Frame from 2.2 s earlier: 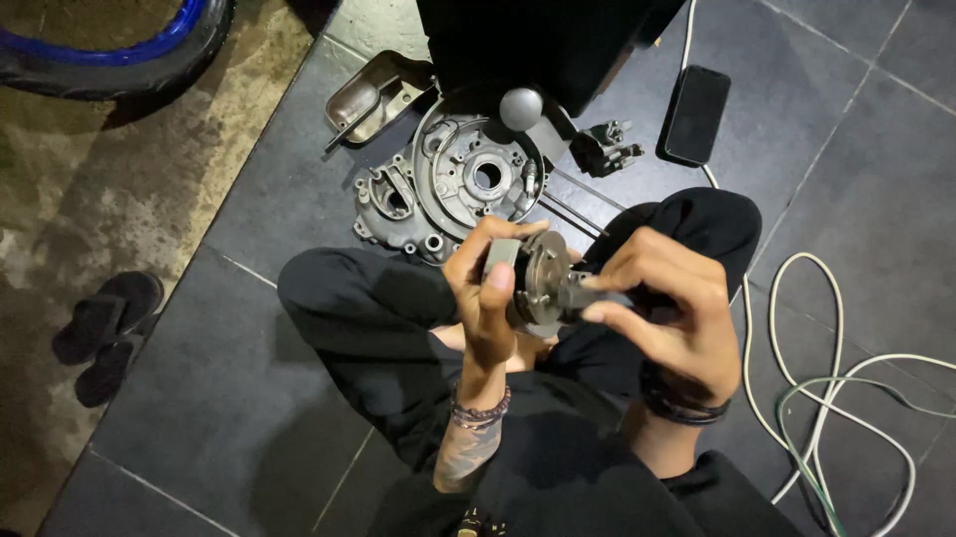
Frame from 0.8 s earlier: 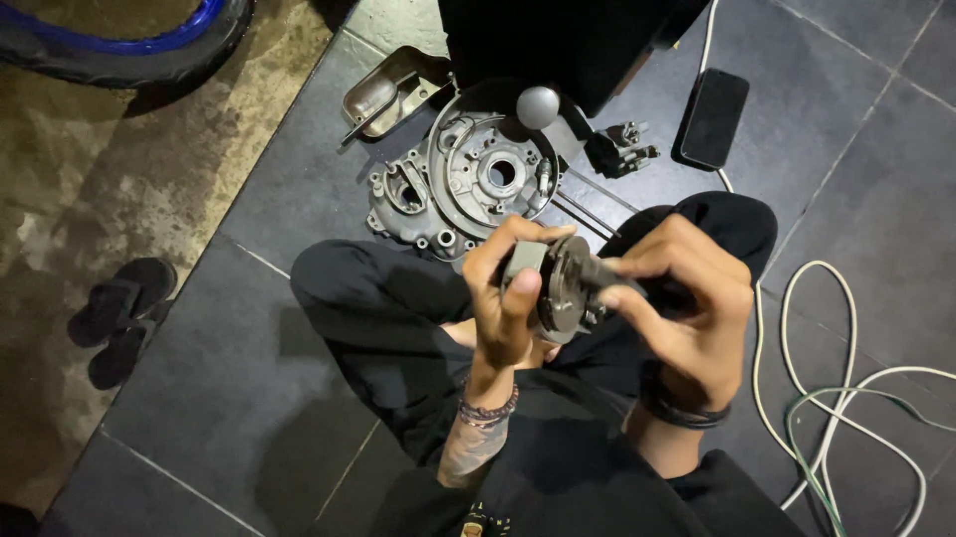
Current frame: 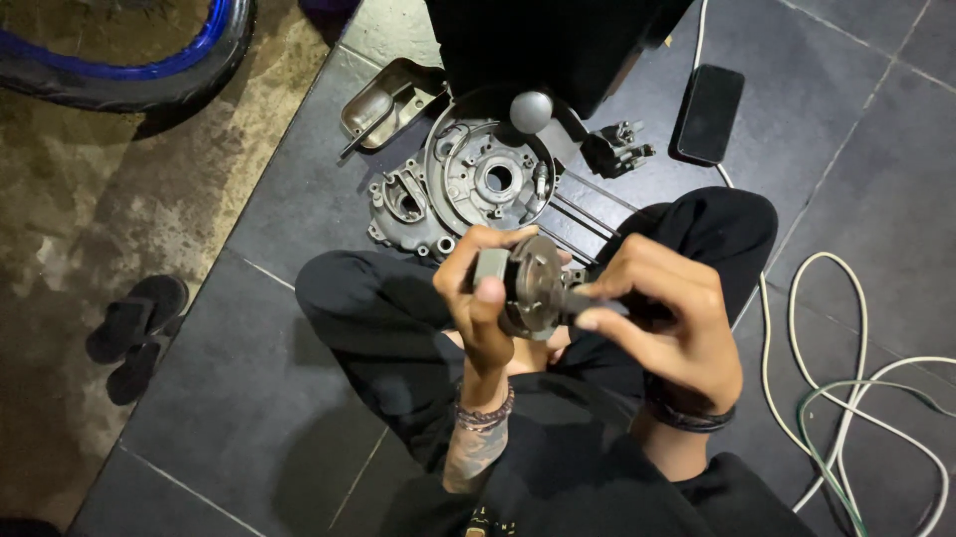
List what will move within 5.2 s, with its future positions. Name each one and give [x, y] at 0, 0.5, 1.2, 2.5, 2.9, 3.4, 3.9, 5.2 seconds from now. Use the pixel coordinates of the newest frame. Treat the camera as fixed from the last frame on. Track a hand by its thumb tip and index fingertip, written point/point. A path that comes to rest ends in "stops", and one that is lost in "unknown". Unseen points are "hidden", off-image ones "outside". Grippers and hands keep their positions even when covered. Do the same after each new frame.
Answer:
round gray metal engine part: [524, 286] [525, 293] [538, 299] [597, 360] [566, 371] [586, 303] [491, 252] [517, 247]
small black cleaning brush: [586, 304] [581, 301] [588, 287] [654, 321] [612, 331] [629, 314] [542, 264] [554, 221]
left hand: [496, 291]/[545, 242] [509, 303]/[551, 248] [533, 291]/[557, 240] [589, 359]/[608, 294] [547, 373]/[564, 308] [564, 292]/[589, 249] [466, 230]/[515, 205] [502, 222]/[525, 208]
right hand: [570, 317]/[584, 302] [566, 318]/[578, 299] [578, 303]/[594, 288] [651, 334]/[663, 325] [610, 343]/[624, 333] [623, 329]/[632, 312] [524, 276]/[536, 264] [547, 227]/[558, 221]

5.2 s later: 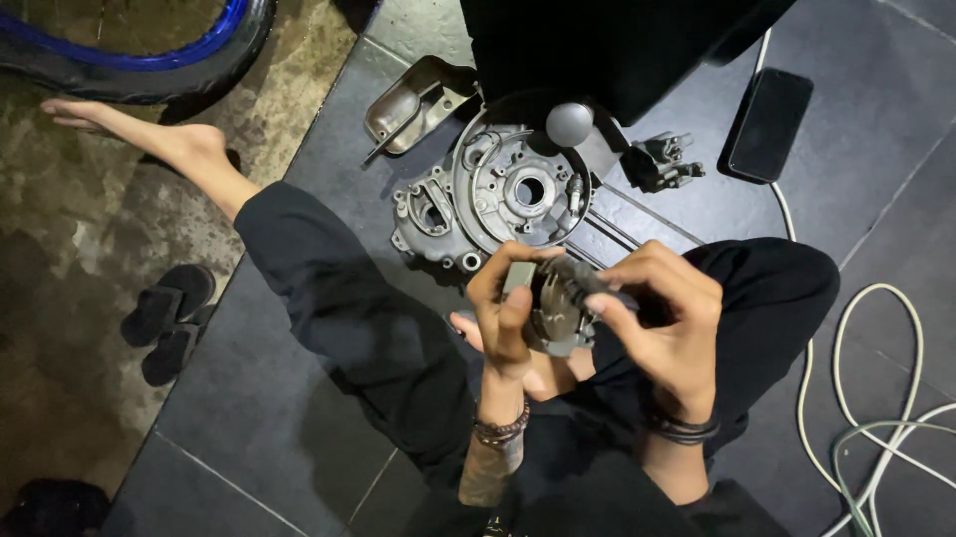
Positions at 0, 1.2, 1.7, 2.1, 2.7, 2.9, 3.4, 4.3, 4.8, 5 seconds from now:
round gray metal engine part: [550, 306] [573, 263] [576, 273] [593, 283] [617, 299] [599, 287] [612, 299] [612, 298] [598, 294] [606, 302]
small black cleaning brush: [592, 285] [608, 290] [618, 290] [636, 305] [692, 276] [638, 314] [679, 284] [675, 279] [638, 316] [674, 274]
left hand: [535, 284]/[559, 257] [572, 268]/[566, 227] [562, 269]/[574, 226] [598, 287]/[626, 254] [626, 300]/[649, 270] [594, 275]/[622, 248] [619, 308]/[650, 267] [616, 296]/[642, 264] [588, 289]/[627, 259] [611, 303]/[640, 270]
right hand: [585, 293]/[596, 284] [602, 300]/[613, 289] [606, 303]/[619, 309] [622, 324]/[639, 339] [677, 296]/[686, 311] [628, 330]/[646, 346] [666, 302]/[676, 318] [659, 297]/[671, 317] [625, 331]/[645, 351] [662, 292]/[674, 314]

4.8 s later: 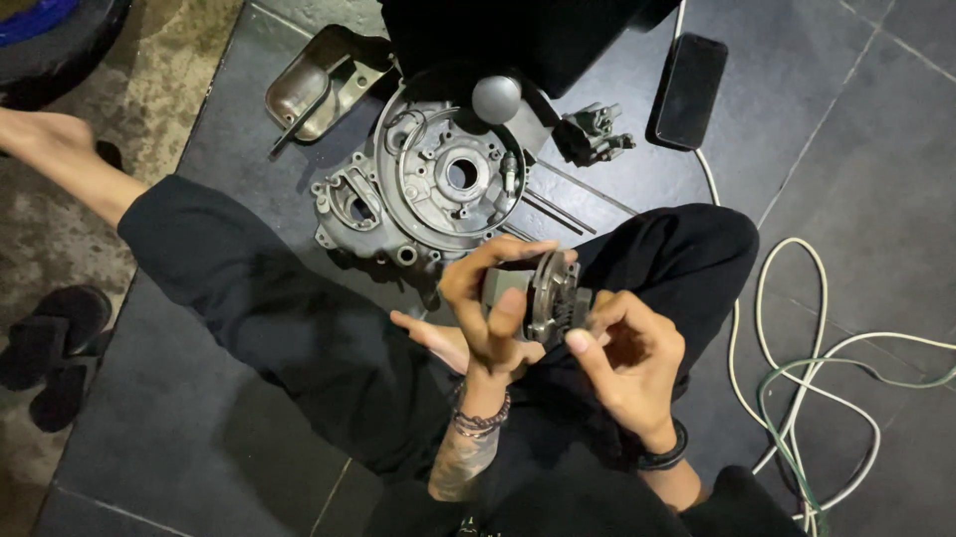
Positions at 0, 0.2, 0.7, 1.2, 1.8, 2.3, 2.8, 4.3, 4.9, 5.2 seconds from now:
round gray metal engine part: [536, 297] [545, 305] [536, 307] [537, 310] [535, 288] [517, 282] [518, 285] [551, 266] [550, 271] [541, 270]
small black cleaning brush: [580, 309] [612, 263] [602, 272] [601, 284] [576, 286] [547, 318] [545, 319] [608, 294] [611, 295] [591, 310]
left hand: [525, 296]/[563, 255] [551, 309]/[578, 265] [538, 304]/[566, 266] [540, 304]/[569, 263] [524, 278]/[536, 244] [503, 269]/[537, 243] [524, 274]/[551, 253] [603, 289]/[572, 222] [591, 283]/[570, 226] [565, 280]/[561, 223]
right hand: [568, 326]/[589, 343] [601, 283]/[614, 303] [594, 290]/[607, 305] [590, 303]/[602, 316] [568, 300]/[578, 314] [540, 327]/[561, 339] [543, 328]/[559, 341] [592, 311]/[612, 311] [598, 311]/[618, 317] [578, 322]/[594, 322]

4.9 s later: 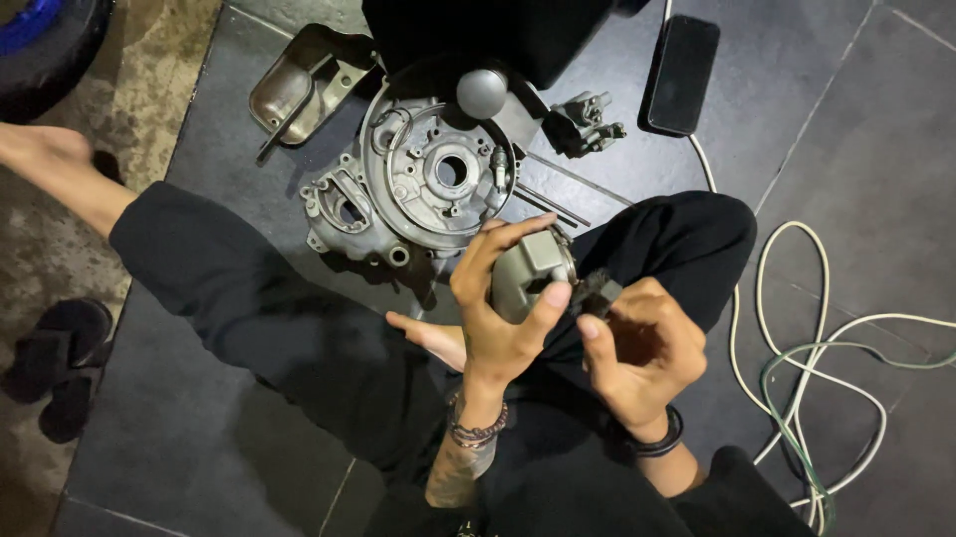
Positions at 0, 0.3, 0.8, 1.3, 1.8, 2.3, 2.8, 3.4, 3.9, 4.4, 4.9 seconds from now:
round gray metal engine part: [532, 273] [524, 272] [528, 278] [555, 300] [561, 307] [552, 308] [550, 311] [547, 310] [543, 312] [530, 298] [520, 306]
small black cleaning brush: [597, 294] [578, 309] [598, 279] [613, 305] [611, 322] [603, 332] [598, 341] [596, 334] [591, 336] [579, 296] [556, 340]
left hand: [574, 285]/[551, 225] [547, 283]/[544, 223] [536, 286]/[551, 224] [575, 294]/[567, 259] [585, 306]/[582, 271] [570, 310]/[571, 271] [568, 311]/[572, 266] [568, 314]/[573, 268] [565, 321]/[570, 270] [512, 289]/[551, 250] [497, 293]/[536, 264]
right hand: [585, 311]/[606, 315] [565, 322]/[582, 321] [600, 289]/[604, 276] [612, 315]/[619, 303] [622, 330]/[623, 317] [612, 337]/[615, 325] [607, 344]/[608, 330] [603, 336]/[604, 323] [598, 345]/[599, 326] [580, 307]/[580, 285] [556, 346]/[558, 329]

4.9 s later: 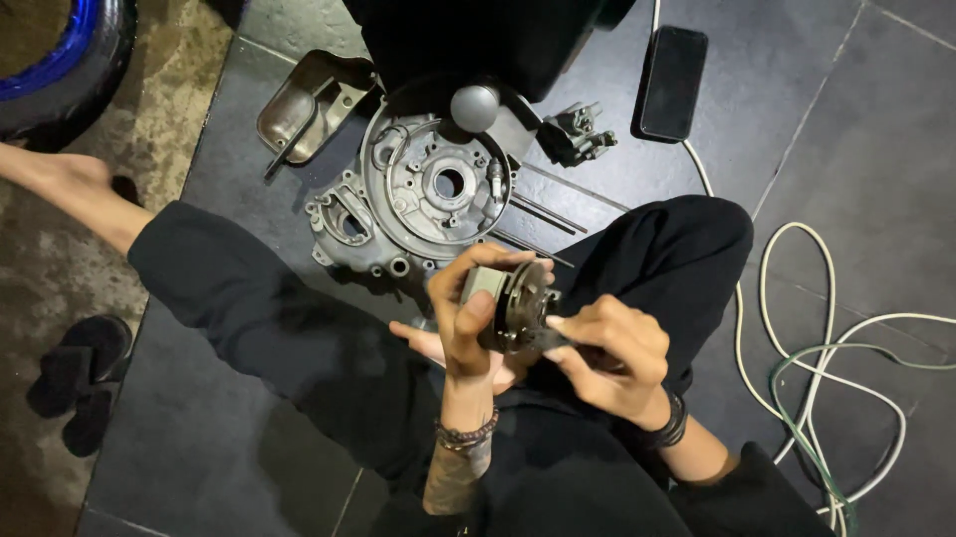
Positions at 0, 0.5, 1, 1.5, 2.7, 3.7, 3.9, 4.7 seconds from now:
round gray metal engine part: [509, 306] [517, 312] [516, 309] [508, 300] [521, 317] [513, 326] [526, 337] [533, 352]
small black cleaning brush: [548, 339] [574, 300] [565, 315] [548, 337] [589, 271] [576, 304] [587, 303] [583, 312]
left hand: [485, 293]/[526, 265] [511, 311]/[549, 275] [518, 300]/[548, 270] [504, 287]/[534, 262] [560, 348]/[511, 272] [481, 323]/[518, 281] [505, 340]/[521, 260] [530, 365]/[547, 246]
right hand: [547, 345]/[550, 329] [571, 310]/[578, 291] [562, 324]/[567, 304] [545, 344]/[552, 328] [584, 283]/[594, 268] [571, 315]/[573, 295] [579, 316]/[579, 295] [584, 321]/[579, 295]

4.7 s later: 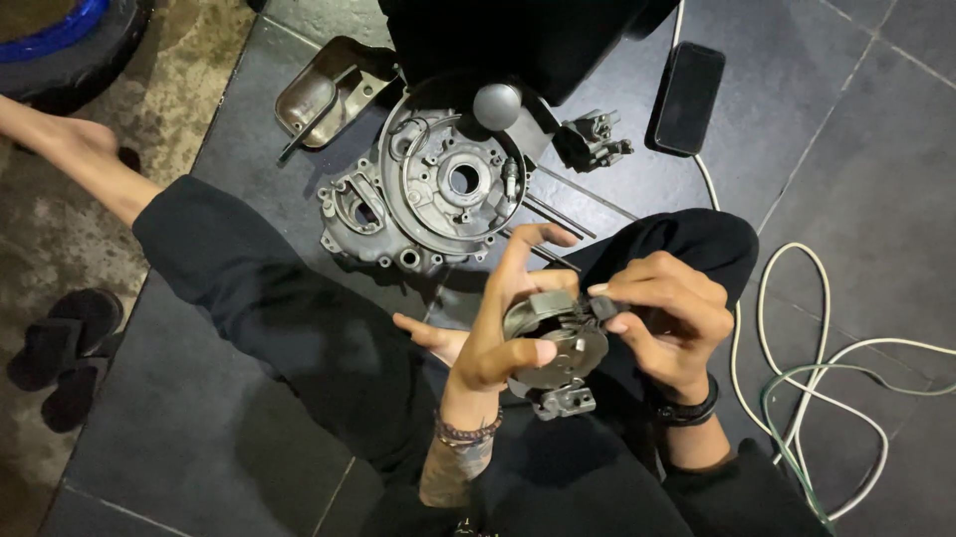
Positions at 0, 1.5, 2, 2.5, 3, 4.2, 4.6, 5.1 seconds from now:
round gray metal engine part: [554, 345] [548, 288] [571, 302] [557, 300] [566, 295] [535, 312] [552, 313] [573, 299]
small black cleaning brush: [603, 309] [609, 295] [637, 281] [613, 309] [591, 341] [605, 283] [607, 295] [598, 328]
left hand: [552, 357]/[572, 242] [535, 262]/[552, 231] [572, 281]/[572, 256] [557, 275]/[555, 261] [576, 281]/[563, 266] [537, 297]/[535, 275] [543, 298]/[544, 281] [564, 273]/[567, 278]
right hand: [605, 318]/[599, 293] [603, 302]/[607, 284] [643, 290]/[649, 272] [619, 312]/[617, 290] [597, 346]/[599, 328] [611, 295]/[618, 269] [613, 312]/[618, 285] [605, 341]/[606, 319]

